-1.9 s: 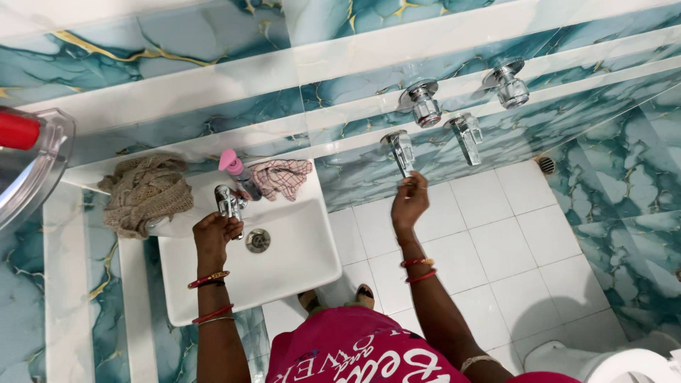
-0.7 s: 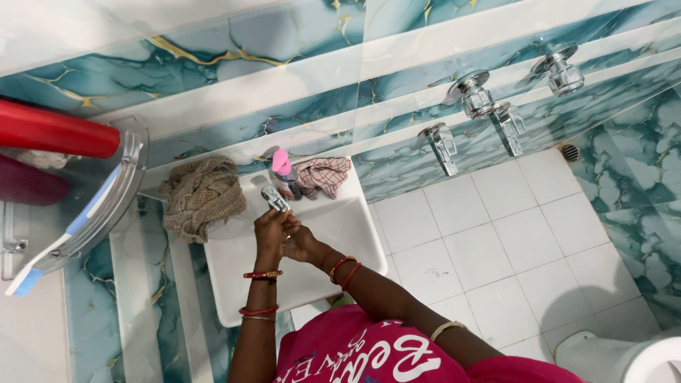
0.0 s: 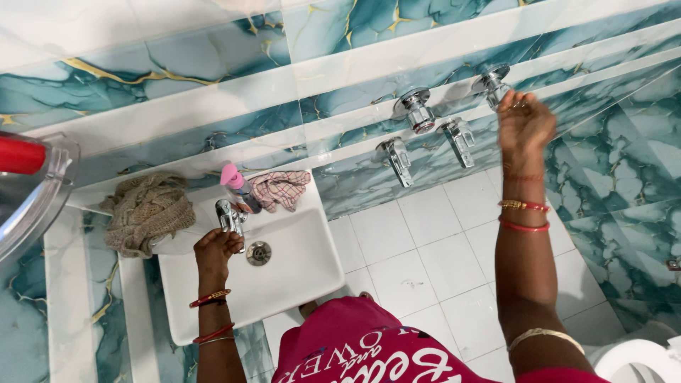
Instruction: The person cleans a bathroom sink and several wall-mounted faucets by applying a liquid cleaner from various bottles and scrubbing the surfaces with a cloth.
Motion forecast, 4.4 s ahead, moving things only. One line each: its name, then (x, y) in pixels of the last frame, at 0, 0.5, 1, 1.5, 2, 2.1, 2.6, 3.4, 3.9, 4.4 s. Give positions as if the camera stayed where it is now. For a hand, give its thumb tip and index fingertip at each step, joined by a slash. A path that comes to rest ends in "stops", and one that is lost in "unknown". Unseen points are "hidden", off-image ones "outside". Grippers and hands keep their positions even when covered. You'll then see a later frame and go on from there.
soap bottle with pink pump: (239, 188) (239, 188) (239, 188) (239, 188) (287, 149) (285, 149) (313, 191) (356, 199) (348, 210) (352, 207)
chrome basin faucet lever: (227, 216) (248, 211) (249, 209) (261, 199) stops
left hand: (226, 230)/(230, 231) (239, 223)/(240, 224) (240, 219)/(242, 220) (268, 225)/(270, 225) (274, 228)/(276, 223) (280, 227)/(281, 221) (328, 197)/(305, 173) (360, 218)/(334, 184) (293, 205)/(321, 171) (292, 204)/(318, 169)
right hand: (527, 103)/(521, 99) (504, 104)/(512, 94) (503, 169)/(502, 168) (443, 138)/(442, 154) (283, 167)/(287, 147) (278, 167)/(283, 150) (308, 194)/(315, 180) (369, 184)/(351, 182) (345, 208)/(342, 207) (346, 205)/(343, 206)

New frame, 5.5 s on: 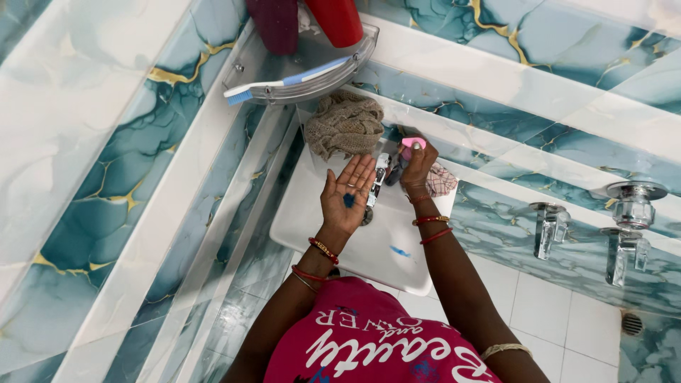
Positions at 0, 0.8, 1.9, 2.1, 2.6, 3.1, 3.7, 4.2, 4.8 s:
left hand: (328, 168)/(359, 156) (337, 180)/(370, 166) (387, 214)/(416, 196) (376, 211)/(405, 190) (410, 226)/(446, 211) (439, 207)/(435, 174) (440, 220)/(424, 197) (431, 246)/(445, 228) (439, 225)/(435, 224)
right hand: (418, 144)/(407, 145) (435, 158)/(463, 135) (390, 224)/(401, 190) (377, 269)/(392, 227) (442, 209)/(433, 208) (462, 222)/(408, 225) (421, 209)/(424, 199) (393, 265)/(396, 258) (412, 218)/(403, 214)

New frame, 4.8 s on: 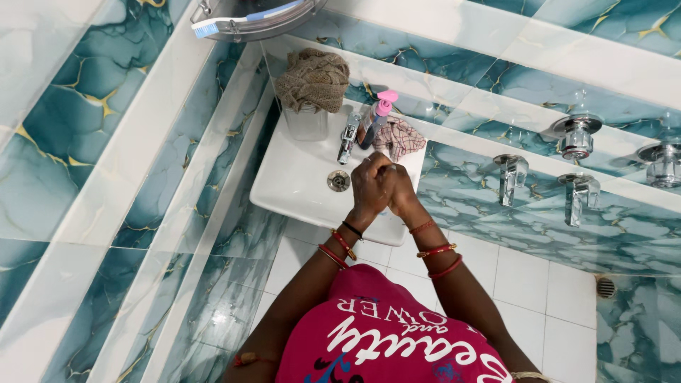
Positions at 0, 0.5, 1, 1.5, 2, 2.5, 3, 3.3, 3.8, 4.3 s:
chrome basin faucet lever: (349, 134) (349, 134) (349, 134) (349, 134) (349, 134) (349, 134) (346, 130) (349, 125) stops
left hand: (397, 174)/(394, 173) (396, 187)/(405, 182) (403, 198)/(408, 185) (392, 169)/(395, 169) (380, 154)/(394, 157) (370, 158)/(383, 155) (341, 141)/(343, 134) (355, 140)/(355, 144) (312, 147)/(318, 156) (320, 162)/(344, 164)
right hand: (375, 174)/(367, 171) (370, 198)/(368, 191) (363, 186)/(362, 177) (377, 187)/(375, 183) (358, 175)/(358, 170) (386, 140)/(379, 136) (368, 164)/(356, 162) (349, 160)/(348, 155) (327, 149)/(325, 146) (318, 168)/(322, 170)

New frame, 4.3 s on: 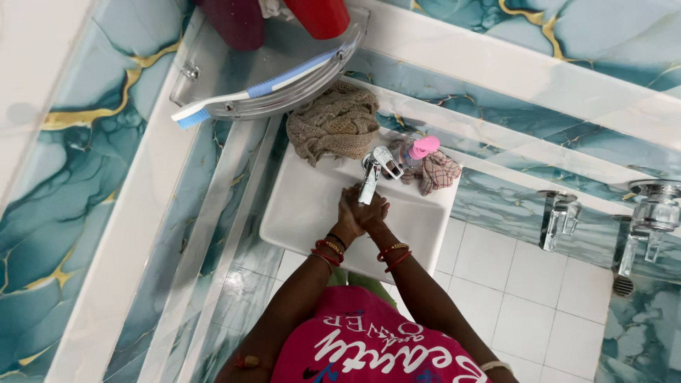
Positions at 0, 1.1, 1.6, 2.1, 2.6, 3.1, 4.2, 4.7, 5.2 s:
red plastic bottle: (319, 16) (319, 16) (319, 16) (319, 16) (319, 16) (319, 16) (319, 16) (346, 8) outside
chrome basin faucet lever: (387, 163) (387, 163) (387, 163) (395, 159) (396, 168) (390, 182) stops
left hand: (350, 185)/(376, 187) (361, 178)/(364, 178) (380, 171)/(372, 160) (411, 174)/(403, 155) (391, 181)/(398, 171) (380, 187)/(375, 189) (374, 187)/(376, 184) (348, 187)/(349, 177) (352, 187)/(351, 178)
right hand: (348, 191)/(351, 191) (351, 187)/(346, 177) (360, 188)/(361, 178) (375, 180)/(373, 172) (408, 184)/(402, 179) (397, 197)/(407, 210) (483, 103)/(483, 91) (364, 12)/outside outside

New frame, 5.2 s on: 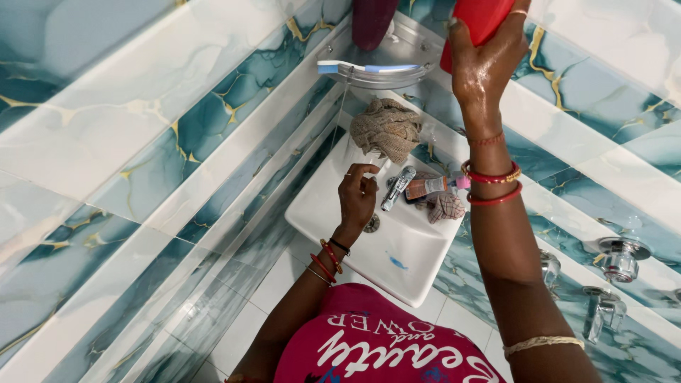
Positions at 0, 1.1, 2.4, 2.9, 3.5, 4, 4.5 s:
red plastic bottle: (476, 23) (443, 210) (503, 207) (487, 204) (491, 203) (493, 205) (490, 209)
left hand: (373, 180)/(375, 171) (417, 185)/(421, 165) (412, 189)/(434, 185) (416, 191)/(447, 187) stops
right hand: (455, 24)/outside (432, 236)/(451, 209) (481, 213)/(499, 204) (459, 216)/(481, 198) (458, 217)/(470, 202) stops

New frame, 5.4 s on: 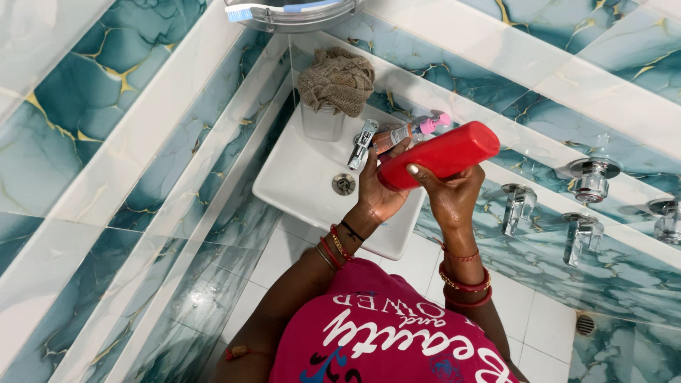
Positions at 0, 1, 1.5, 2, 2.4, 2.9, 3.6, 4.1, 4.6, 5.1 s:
soap bottle with pink pump: (405, 133) (405, 133) (405, 133) (405, 133) (405, 133) (405, 133) (405, 133) (403, 106) (364, 74) (301, 95)
red plastic bottle: (438, 155) (443, 161) (451, 155) (438, 146) (439, 138) (425, 139) (474, 108) (493, 134) (444, 120) (435, 119)
left hand: (369, 146)/(409, 138) (372, 147)/(411, 142) (374, 146)/(414, 141) (374, 147)/(410, 142) (367, 138)/(406, 131) (361, 133)/(399, 126) (366, 130)/(383, 125) (405, 142)/(406, 109) (371, 132)/(362, 100) (314, 140)/(301, 110)
right hand: (411, 166)/(428, 151) (419, 167)/(434, 151) (427, 165)/(442, 152) (420, 160)/(431, 147) (427, 147)/(440, 134) (411, 146)/(427, 128) (467, 111)/(487, 102) (483, 130)/(506, 128) (430, 121)/(448, 118) (421, 120)/(438, 116)

